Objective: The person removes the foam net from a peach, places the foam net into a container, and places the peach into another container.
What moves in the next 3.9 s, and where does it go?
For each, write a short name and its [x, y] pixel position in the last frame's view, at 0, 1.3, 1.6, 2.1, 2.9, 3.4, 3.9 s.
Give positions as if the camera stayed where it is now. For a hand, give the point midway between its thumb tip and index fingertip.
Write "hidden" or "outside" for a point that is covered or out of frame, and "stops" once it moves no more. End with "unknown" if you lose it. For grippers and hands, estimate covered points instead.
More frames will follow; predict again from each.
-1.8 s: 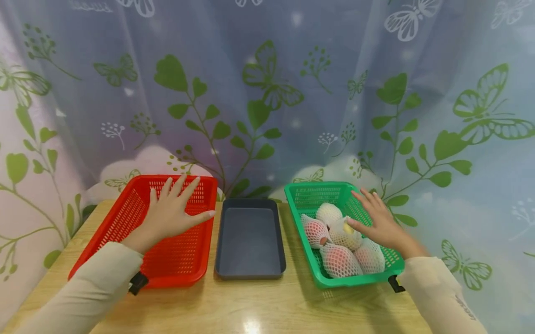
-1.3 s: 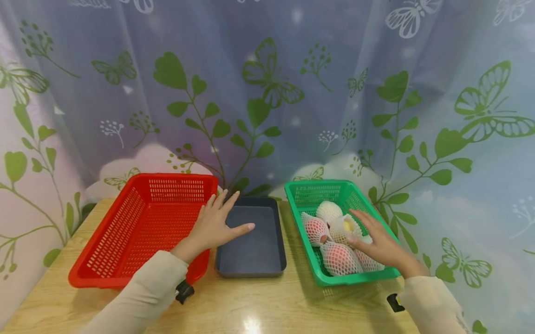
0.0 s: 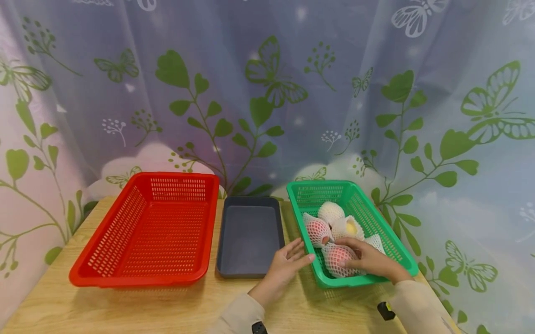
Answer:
pink-red peach: [340, 261] [337, 260] [337, 261] [335, 261] [340, 254] [338, 243] [328, 235]
white foam net sleeve: [339, 260] [336, 259] [336, 260] [334, 260] [339, 254] [337, 243] [327, 235]
left hand: [305, 242] [309, 248] [309, 248] [309, 248] [308, 249] [300, 242] [286, 232]
right hand: [334, 247] [329, 254] [330, 254] [326, 255] [333, 244] [332, 232] [325, 226]

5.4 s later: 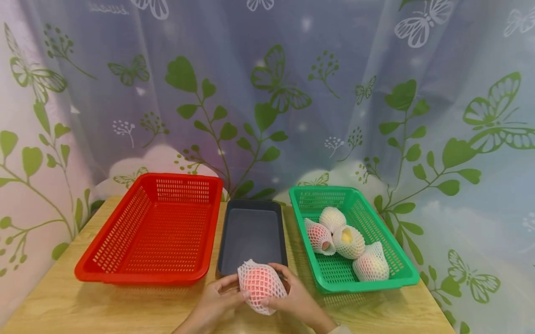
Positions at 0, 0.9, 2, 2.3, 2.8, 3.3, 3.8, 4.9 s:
left hand: [247, 276] [248, 290] [245, 287] [239, 283] [238, 278] [235, 273] [212, 266] [207, 266]
right hand: [265, 273] [264, 281] [266, 280] [268, 280] [276, 274] [295, 268] [314, 266] [318, 267]

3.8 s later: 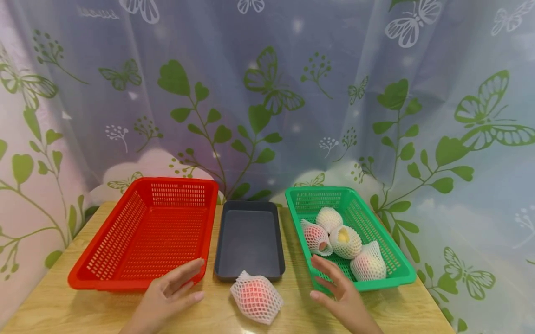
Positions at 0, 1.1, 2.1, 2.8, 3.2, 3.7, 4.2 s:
pink-red peach: [256, 298] [256, 298] [256, 298] [256, 296] [255, 296] [255, 296] [259, 282]
white foam net sleeve: [256, 298] [256, 298] [256, 298] [256, 296] [255, 296] [255, 296] [259, 282]
left hand: [208, 270] [203, 270] [246, 279] [248, 286] [249, 286] [250, 286] [253, 272]
right hand: [311, 267] [315, 268] [273, 280] [260, 284] [256, 286] [256, 285] [263, 272]

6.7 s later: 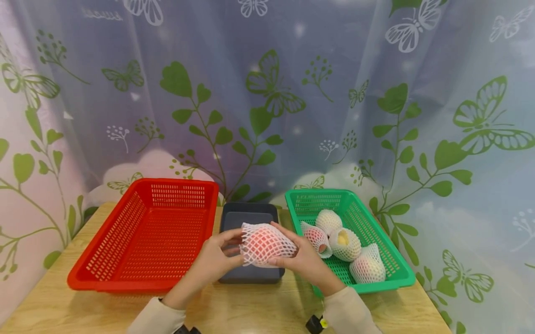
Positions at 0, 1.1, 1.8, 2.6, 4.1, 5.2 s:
pink-red peach: [265, 245] [256, 249] [248, 243] [232, 240] [156, 249] [150, 260]
white foam net sleeve: [267, 245] [260, 249] [257, 244] [255, 243] [249, 230] [244, 230]
left hand: [250, 239] [251, 245] [243, 238] [230, 235] [158, 241] [153, 251]
right hand: [270, 236] [269, 238] [272, 235] [275, 234] [264, 224] [258, 224]

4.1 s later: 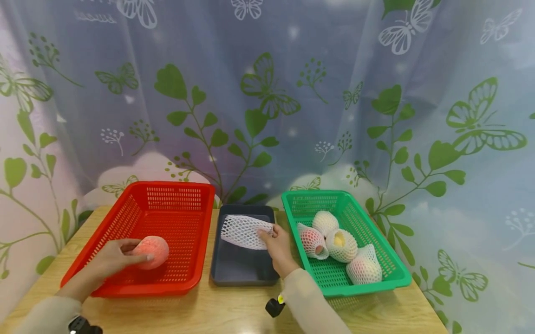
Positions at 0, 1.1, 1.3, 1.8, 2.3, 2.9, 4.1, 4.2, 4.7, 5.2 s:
pink-red peach: [151, 252] [146, 263] [146, 263] [145, 263] [142, 263] [140, 263] [135, 260] stops
left hand: [154, 244] [148, 254] [148, 255] [148, 254] [147, 252] [147, 250] [152, 232] [156, 230] [184, 221] [219, 222]
right hand: [261, 225] [255, 225] [256, 228] [256, 230] [258, 226] [259, 222] [263, 203] [265, 202] [286, 197] [313, 204]

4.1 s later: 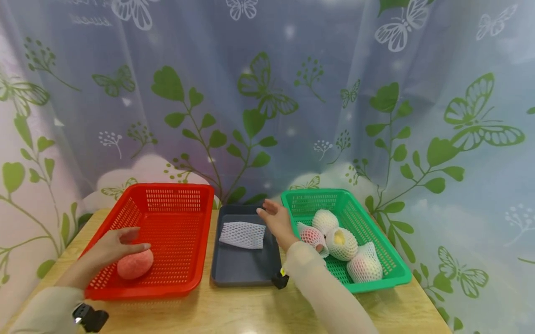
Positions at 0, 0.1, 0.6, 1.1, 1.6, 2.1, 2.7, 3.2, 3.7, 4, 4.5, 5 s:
left hand: [151, 233] [155, 231] [183, 223] [218, 222] [255, 233] [286, 250] [304, 261] stops
right hand: [262, 203] [264, 202] [285, 196] [312, 203] [337, 211] [351, 221] [343, 227] [336, 235] [337, 236] [337, 238] [338, 236] [339, 230]

